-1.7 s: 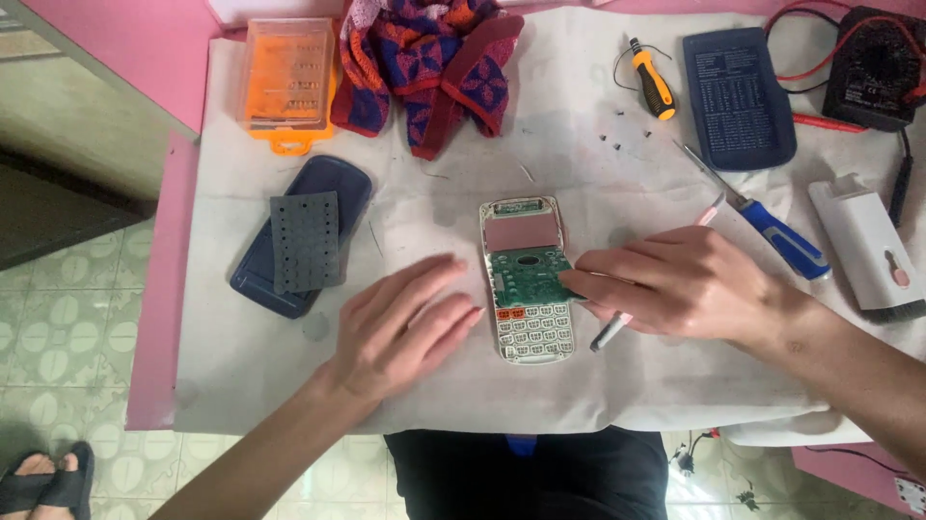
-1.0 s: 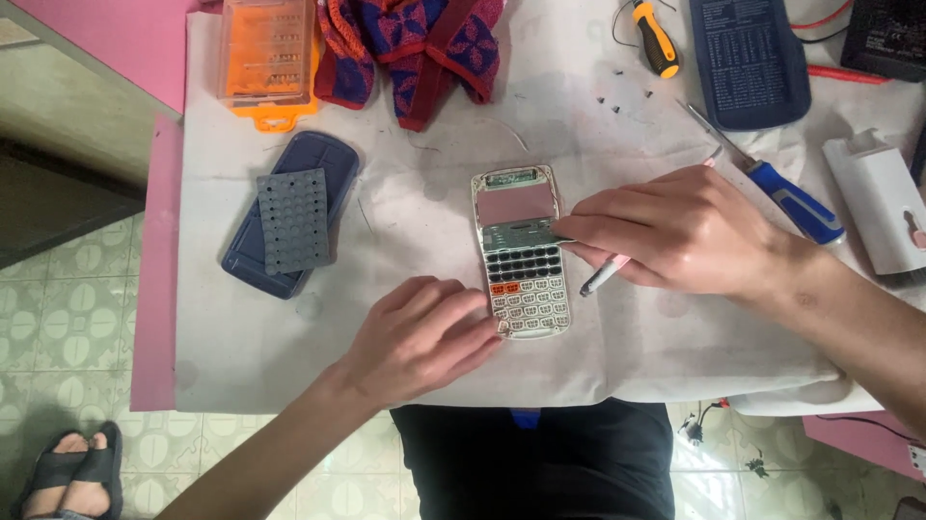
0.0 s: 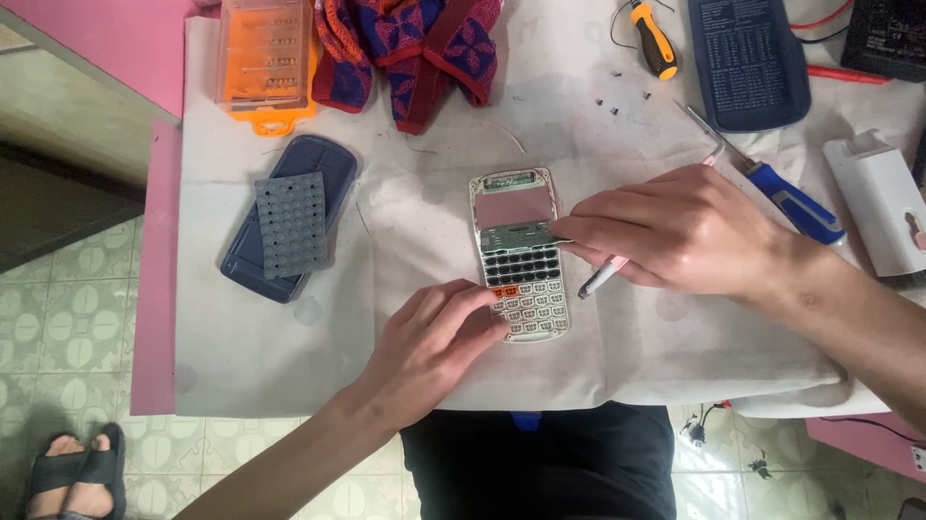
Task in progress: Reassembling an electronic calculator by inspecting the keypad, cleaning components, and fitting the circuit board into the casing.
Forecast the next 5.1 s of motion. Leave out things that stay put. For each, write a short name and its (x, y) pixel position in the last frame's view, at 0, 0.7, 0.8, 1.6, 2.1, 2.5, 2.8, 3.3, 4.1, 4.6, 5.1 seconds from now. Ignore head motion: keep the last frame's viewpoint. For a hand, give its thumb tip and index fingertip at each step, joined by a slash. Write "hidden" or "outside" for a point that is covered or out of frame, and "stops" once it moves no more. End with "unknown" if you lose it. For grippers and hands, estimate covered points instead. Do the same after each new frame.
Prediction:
green circuit board with attached LCD: (518, 233) (519, 225) (518, 220) (521, 200) (517, 187) (518, 190) (521, 189) (523, 189) (516, 161) (528, 118) (428, 9)
pink pen-shaped cleaning tool: (651, 221) (646, 218) (645, 211) (650, 191) (676, 318) (646, 367) (637, 366) (628, 373) (625, 377) (635, 370) (638, 378)
left hand: (481, 321)/(500, 321) (507, 333)/(500, 315) (512, 330)/(499, 308) (493, 223)/(498, 203) (492, 212)/(477, 211) (493, 212)/(479, 210) (493, 210)/(479, 210) (494, 210)/(479, 214) (485, 184)/(469, 194) (482, 126)/(480, 138) (361, 47)/(350, 39)
right hand: (586, 242)/(562, 220) (565, 228)/(555, 216) (563, 221)/(550, 211) (578, 218)/(582, 200) (626, 325)/(565, 319) (596, 385)/(544, 369) (585, 383)/(541, 361) (547, 409)/(588, 380) (549, 409)/(583, 383) (558, 405)/(574, 387) (561, 403)/(568, 391)

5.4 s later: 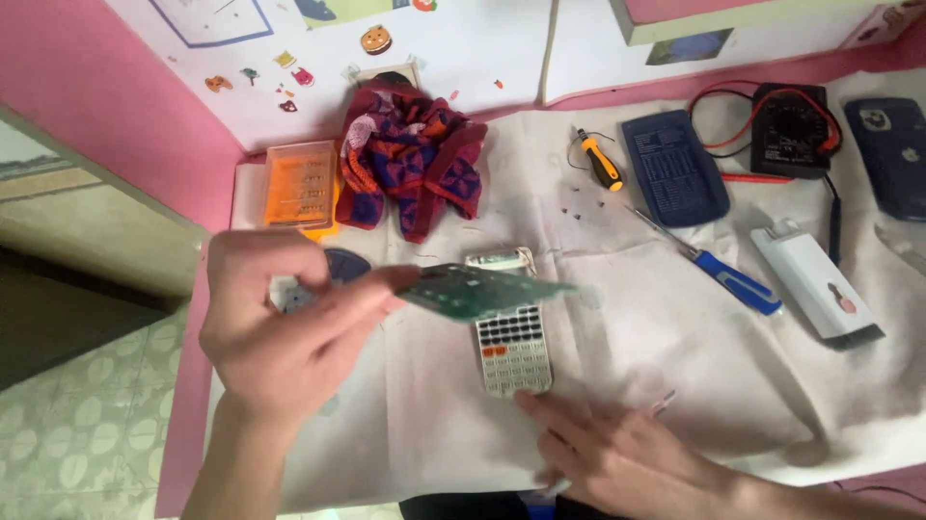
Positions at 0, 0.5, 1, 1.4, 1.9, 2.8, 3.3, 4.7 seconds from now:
green circuit board with attached LCD: (475, 290) (598, 148) (700, 286) (690, 314) (631, 316) (537, 364) (523, 354) (523, 354)
white calculator front casing with keys: (509, 324) (509, 324) (509, 305) (501, 299) (447, 285) (425, 292) stops
pink pen-shaped cleaning tool: (611, 443) (715, 400) (910, 319) (865, 339) (811, 356) (744, 371) (761, 287) (630, 254)
left hand: (401, 274)/(380, 285) (553, 168)/(541, 164) (558, 305)/(483, 228) (539, 333)/(445, 263) (467, 339)/(388, 251) (565, 428)/(533, 367) (528, 349)/(522, 319) (489, 330)/(501, 316)
right hand: (557, 462)/(554, 442) (663, 315)/(715, 233) (795, 289)/(766, 271) (770, 305)/(759, 312) (703, 341)/(693, 332) (718, 367)/(693, 354) (721, 300)/(706, 283) (614, 285)/(616, 271)

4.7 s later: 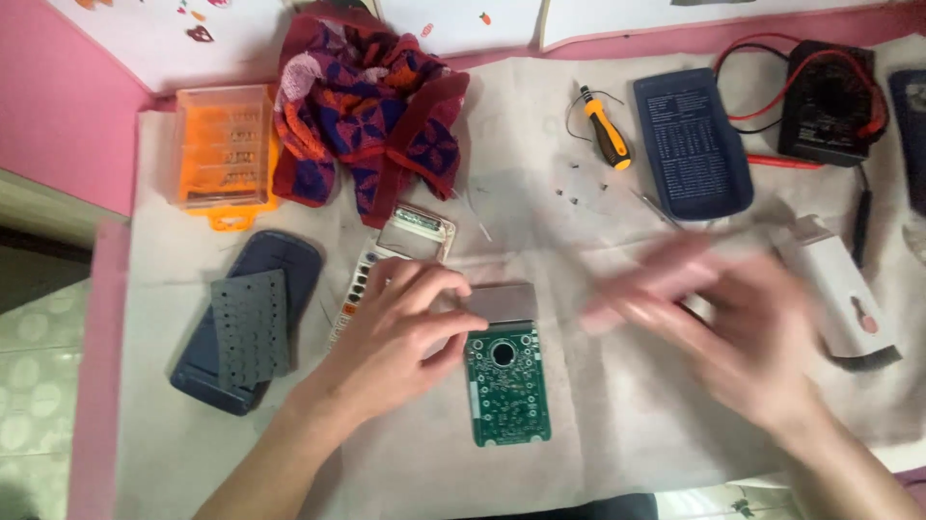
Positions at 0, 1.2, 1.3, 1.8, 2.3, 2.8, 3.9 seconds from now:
pink pen-shaped cleaning tool: (658, 277) (557, 294) (570, 296) (533, 294) (588, 275) (496, 305) (544, 296)
left hand: (470, 339)/(485, 324) (540, 503)/(506, 408) (544, 511)/(505, 410) (544, 513)/(511, 410) (547, 516)/(509, 410) (527, 490)/(512, 414) (540, 488)/(510, 415)
right hand: (634, 314)/(638, 297) (546, 326)/(533, 313) (560, 321)/(542, 312) (527, 320)/(523, 308) (571, 303)/(561, 288) (488, 332)/(491, 322) (528, 321)/(531, 308)

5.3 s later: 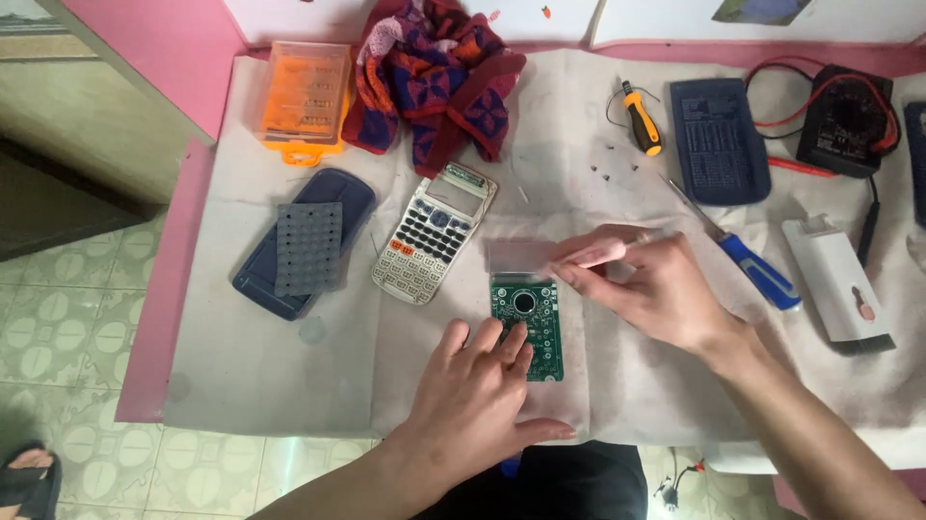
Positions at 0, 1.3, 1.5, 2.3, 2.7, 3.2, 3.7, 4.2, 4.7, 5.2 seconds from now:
pink pen-shaped cleaning tool: (596, 254) (638, 276) (600, 262) (627, 260) (654, 239) (613, 347) (633, 333) (611, 273) (603, 257) (606, 276)
left hand: (570, 436)/(519, 351) (560, 437)/(523, 348) (564, 435)/(522, 347) (569, 433)/(525, 349) (563, 435)/(523, 353) (548, 401)/(528, 346) (544, 396)/(526, 341) (536, 388)/(522, 317) (534, 387)/(519, 315) (542, 398)/(522, 318)
right hand: (562, 276)/(557, 269) (610, 294)/(604, 263) (564, 266)/(558, 268) (591, 266)/(591, 266) (623, 257)/(622, 237) (628, 373)/(588, 326) (651, 368)/(640, 344) (624, 291)/(596, 258) (643, 266)/(600, 247) (650, 275)/(597, 269)

